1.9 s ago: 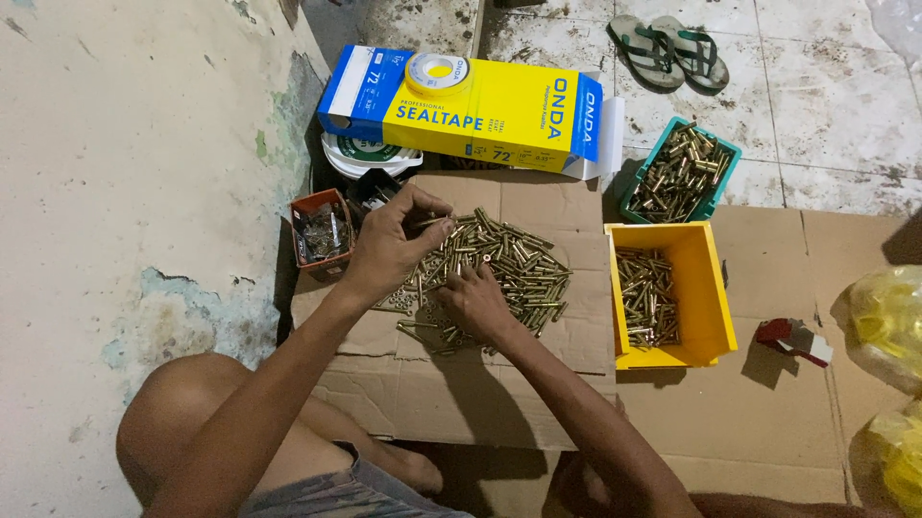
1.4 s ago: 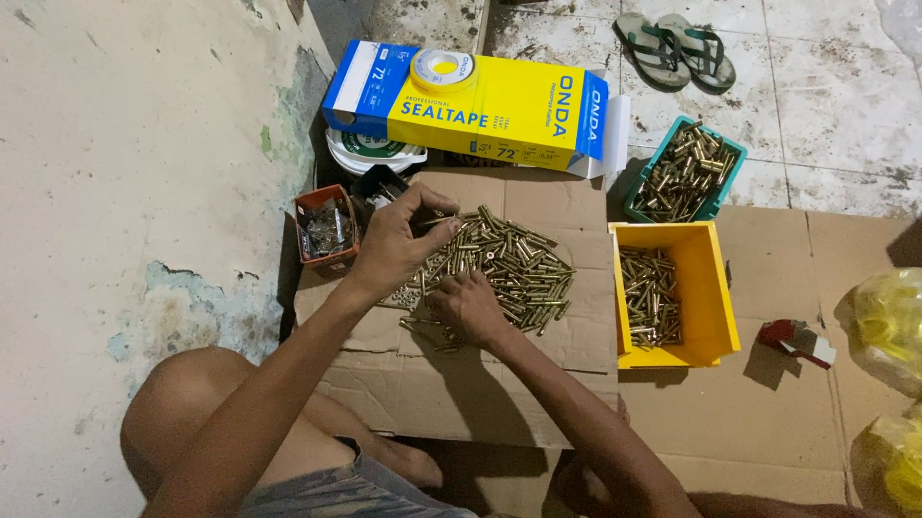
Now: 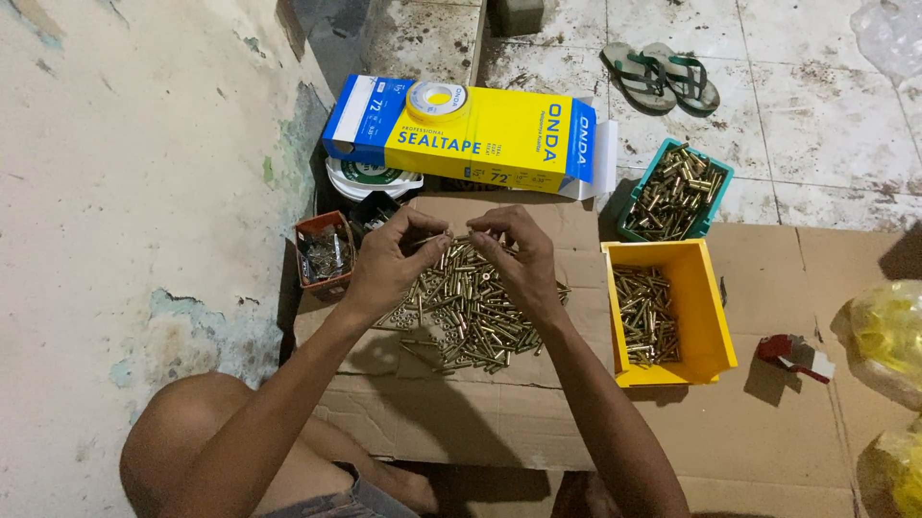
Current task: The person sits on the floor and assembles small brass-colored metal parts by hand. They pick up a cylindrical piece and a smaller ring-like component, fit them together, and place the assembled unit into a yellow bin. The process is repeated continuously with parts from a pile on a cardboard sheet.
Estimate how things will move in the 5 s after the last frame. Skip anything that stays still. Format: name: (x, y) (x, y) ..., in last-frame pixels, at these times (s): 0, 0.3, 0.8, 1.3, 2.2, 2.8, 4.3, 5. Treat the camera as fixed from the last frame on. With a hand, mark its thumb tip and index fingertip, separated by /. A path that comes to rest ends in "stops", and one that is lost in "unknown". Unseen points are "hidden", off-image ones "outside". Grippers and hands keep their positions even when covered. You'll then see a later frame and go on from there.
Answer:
thin brass bolt: (431, 239) (433, 243) (433, 247) (435, 252) (436, 253) (439, 258) (441, 257) hidden
small brass ring nut: (465, 236) (456, 239) (455, 244) (457, 248) (457, 247) (464, 252) (463, 257) hidden
left hand: (447, 239)/(445, 228) (450, 243)/(450, 231) (447, 250)/(444, 241) (443, 250)/(445, 248) (445, 251)/(444, 249) (448, 254)/(448, 251) (445, 263)/(443, 246) (414, 275)/(413, 268)
right hand: (472, 234)/(470, 222) (460, 246)/(457, 233) (459, 249)/(457, 237) (462, 252)/(464, 249) (463, 257)/(468, 246) (474, 262)/(473, 247) (471, 258)/(473, 247) (666, 250)/(678, 248)

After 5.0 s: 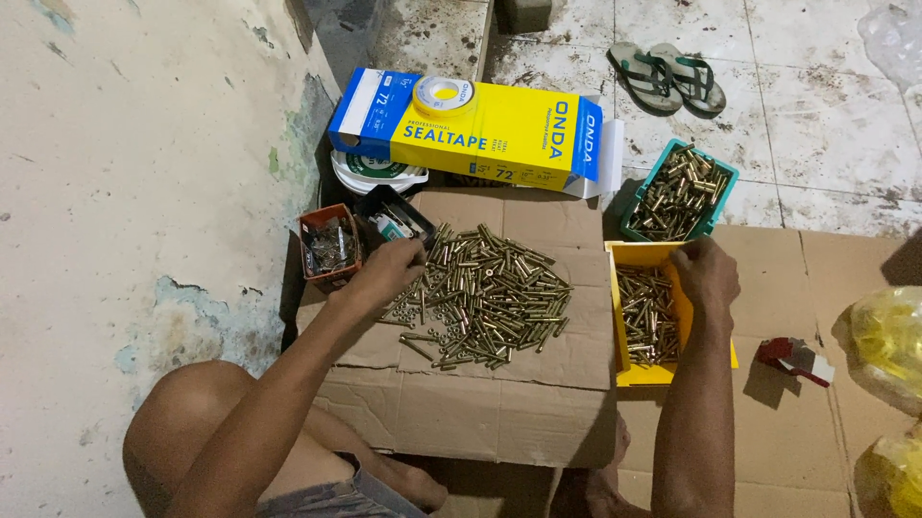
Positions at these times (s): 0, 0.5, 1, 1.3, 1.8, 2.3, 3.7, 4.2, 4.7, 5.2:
thin brass bolt: hidden hidden hidden hidden hidden hidden (420, 225) (360, 176) (378, 193) (392, 194)
left hand: (420, 269)/(420, 262) (407, 288)/(400, 272) (405, 287)/(399, 274) (402, 284)/(397, 273) (409, 287)/(400, 274) (407, 271)/(404, 265) (410, 222)/(410, 218) (339, 172)/(338, 167) (362, 186)/(361, 181) (368, 186)/(367, 183)
right hand: (672, 250)/(684, 248) (643, 297)/(650, 294) (626, 291)/(632, 287) (619, 268)/(626, 264) (598, 246)/(608, 237) (480, 280)/(476, 271) (437, 286)/(434, 282) (428, 278)/(423, 273) (407, 267)/(413, 273) (444, 229)/(447, 225)

